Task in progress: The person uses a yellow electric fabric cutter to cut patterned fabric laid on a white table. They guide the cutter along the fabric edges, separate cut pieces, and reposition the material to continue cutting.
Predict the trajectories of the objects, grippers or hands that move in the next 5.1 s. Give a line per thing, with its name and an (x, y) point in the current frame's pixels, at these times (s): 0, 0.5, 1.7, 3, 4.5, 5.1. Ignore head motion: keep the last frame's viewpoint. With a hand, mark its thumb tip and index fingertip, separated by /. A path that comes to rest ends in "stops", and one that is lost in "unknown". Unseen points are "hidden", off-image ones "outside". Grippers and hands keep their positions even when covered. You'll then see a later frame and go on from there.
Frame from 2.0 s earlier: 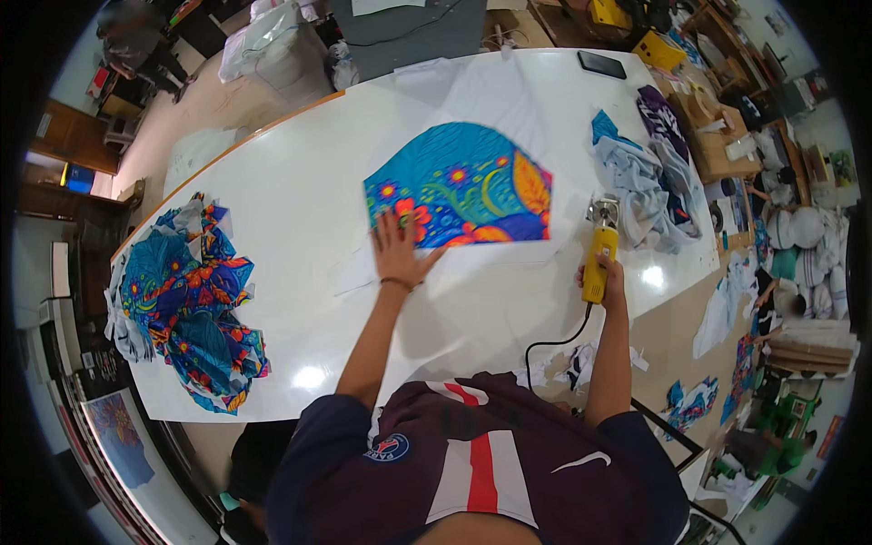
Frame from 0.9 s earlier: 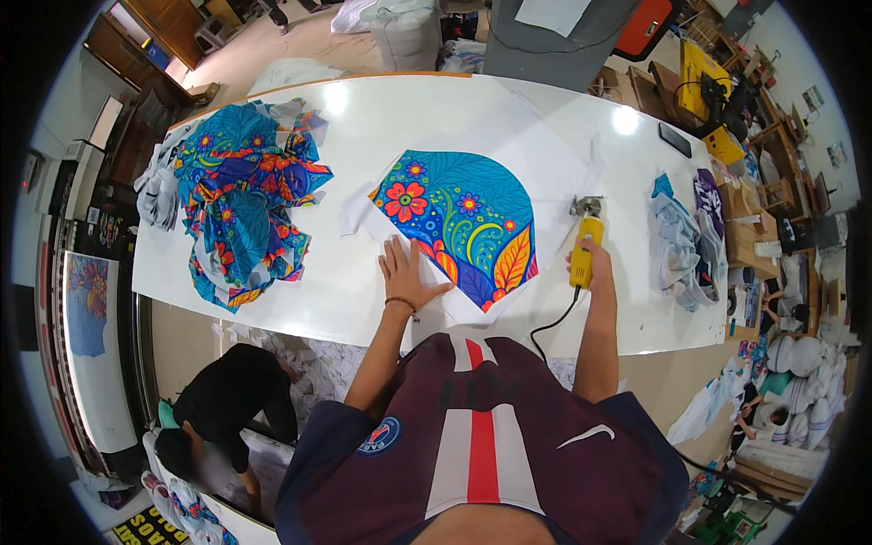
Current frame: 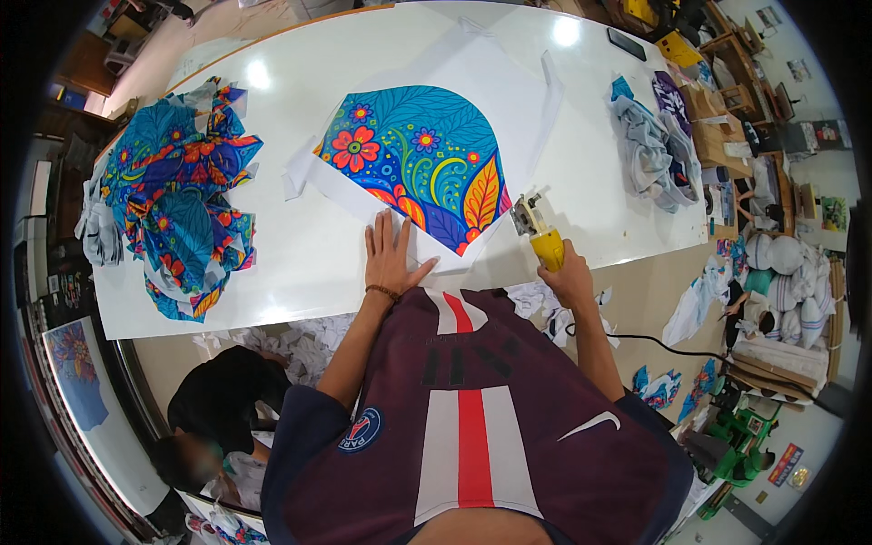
yellow electric fabric cutter: (542, 237) (539, 224) (523, 136) (424, 80) (604, 293) (559, 254)
small floral sleeve fabric piece: (418, 161) hidden (417, 163) (418, 169) (469, 170) (418, 198)
right hand: (542, 269)/(561, 252) (536, 255)/(556, 240) (528, 162)/(540, 140) (453, 86)/(434, 63) (591, 305)/(600, 298) (554, 283)/(574, 269)

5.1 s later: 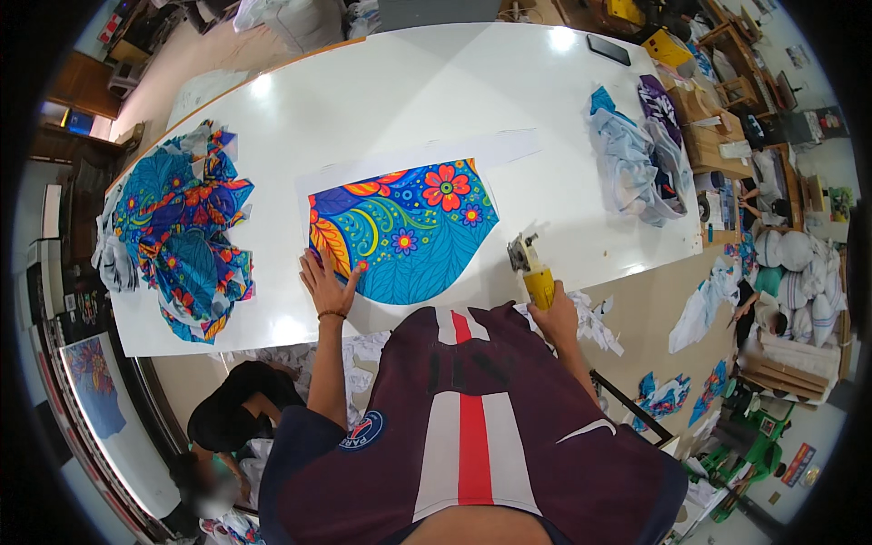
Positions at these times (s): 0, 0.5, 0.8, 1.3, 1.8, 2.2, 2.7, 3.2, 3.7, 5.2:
yellow electric fabric cutter: (535, 277) (529, 245) (527, 238) (516, 208) (505, 181) (505, 149) (556, 232) (525, 272) (516, 251) (425, 131)
small floral sleeve fabric piece: (398, 228) (401, 228) (402, 229) (402, 231) (403, 233) (385, 236) (342, 227) (382, 207) stops
right hand: (530, 305)/(551, 291) (527, 275)/(548, 256) (526, 266)/(545, 249) (517, 237)/(536, 220) (505, 210)/(524, 193) (502, 173)/(523, 158) (551, 255)/(561, 242) (527, 300)/(542, 280) (522, 280)/(537, 258) (427, 156)/(444, 132)

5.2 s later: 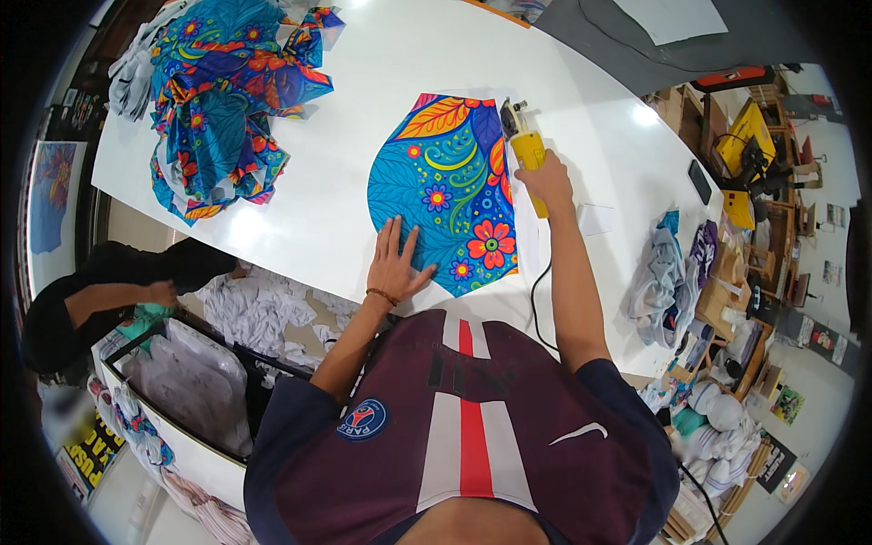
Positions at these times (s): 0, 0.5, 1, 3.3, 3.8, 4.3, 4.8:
yellow electric fabric cutter: (527, 150) (524, 113) (586, 280) (520, 199) (527, 194) (589, 305) (593, 370)
small floral sleeve fabric piece: (447, 191) (425, 190) (338, 174) (395, 197) (379, 191) (219, 124) hidden
white fabric strip offcut: (530, 238) (530, 238) (530, 238) (530, 238) (530, 238) (530, 238) (591, 258)
left hand: (433, 267)/(414, 227) (388, 261)/(377, 214) (423, 161)/(410, 129) (389, 263)/(379, 240) (346, 203)/(338, 197) (297, 117)/(262, 109) (543, 253)/(560, 201)
right hand: (516, 174)/(540, 162) (514, 129)/(521, 122) (572, 293)/(576, 282) (515, 224)/(537, 208) (519, 213)/(527, 201) (569, 314)/(576, 306) (560, 372)/(568, 365)

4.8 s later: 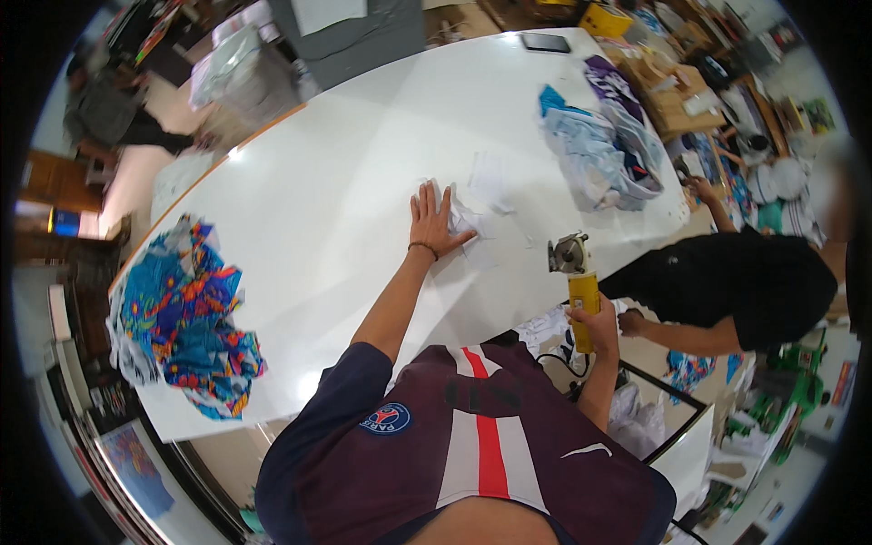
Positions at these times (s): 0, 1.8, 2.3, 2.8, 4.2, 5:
yellow electric fabric cutter: (580, 289) (561, 209) stops
large floral shirt-panel fabric sheet: (597, 150) (654, 125) (627, 72) (389, 67) (351, 177) (395, 216)
left hand: (473, 235)/(445, 188) (434, 239)/(431, 227) (602, 119)/(570, 59) unknown
right hand: (570, 311)/(577, 297) (753, 91)/(745, 75) unknown

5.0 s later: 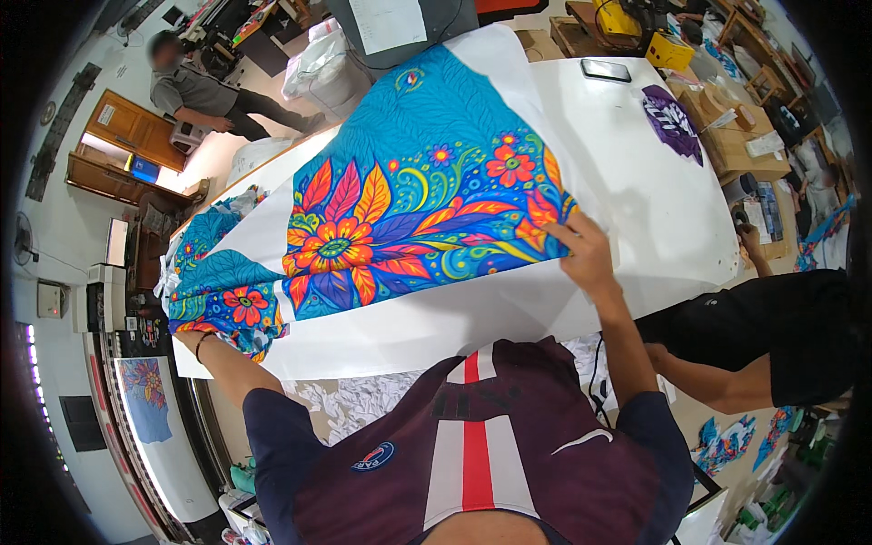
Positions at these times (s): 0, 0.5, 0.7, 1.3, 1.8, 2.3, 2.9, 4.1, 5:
yellow electric fabric cutter: (584, 221) (584, 221) (584, 221) (584, 221) (592, 226) (592, 296) (591, 304) (567, 351) (546, 281)
large floral shirt-panel fabric sheet: (409, 198) (385, 207) (380, 214) (403, 245) (400, 247) (401, 253) (399, 255) (405, 261) (397, 261)
left hand: (181, 307)/(182, 309) (295, 281)/(288, 278) (380, 276)/(365, 266) (348, 333)/(332, 345) (388, 319)/(361, 302) (401, 336)/(362, 316) (408, 345)/(364, 323) (401, 332)/(371, 313) (401, 332)/(372, 316)
right hand: (562, 249)/(547, 225) (519, 263)/(518, 235) (527, 262)/(531, 231) (565, 278)/(577, 255) (590, 243)/(603, 237) (590, 321)/(603, 301) (583, 329)/(606, 307) (571, 375)/(594, 359) (555, 306)/(578, 294)

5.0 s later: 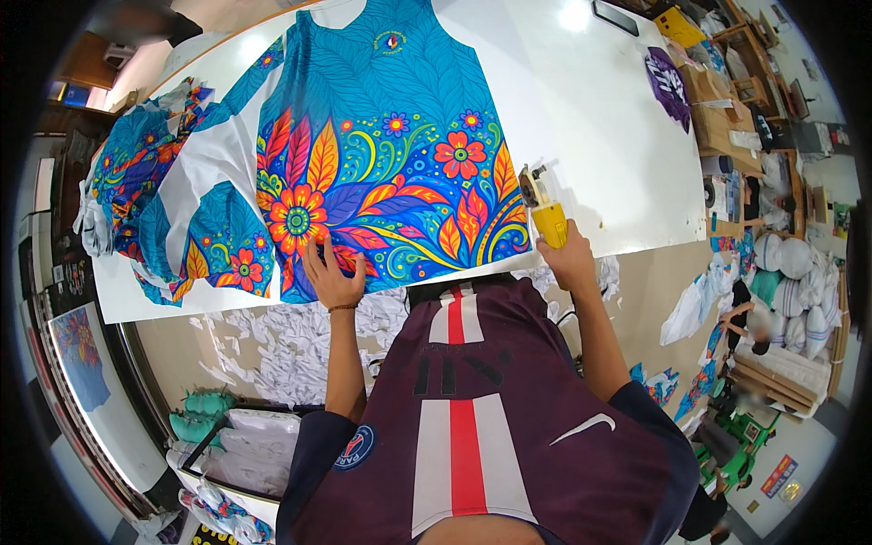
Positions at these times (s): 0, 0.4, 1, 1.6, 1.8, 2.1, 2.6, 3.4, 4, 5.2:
yellow electric fabric cutter: (546, 217) (535, 160) (515, 91) (503, 52) (517, 80) (553, 169) (562, 175) (557, 159) (556, 159) (526, 137)
large floral shirt-panel fabric sheet: (361, 170) (361, 161) (358, 155) (352, 151) (352, 159) (365, 173) (370, 169) (366, 177) stops
left hand: (359, 254)/(327, 235) (359, 255)/(327, 237) (359, 258)/(329, 239) (384, 229)/(352, 202) (419, 252)/(398, 213) (406, 307)/(398, 277) (463, 253)/(484, 241) (347, 187)/(319, 162) (342, 213)/(304, 192) (316, 251)/(282, 242)
right hand: (540, 242)/(562, 233) (529, 183)/(552, 174) (508, 112)/(531, 105) (498, 70)/(517, 63) (513, 98)/(530, 93) (547, 188)/(564, 184) (563, 202)/(580, 190) (563, 187)/(573, 161) (563, 187)/(573, 162) (525, 160)/(544, 146)

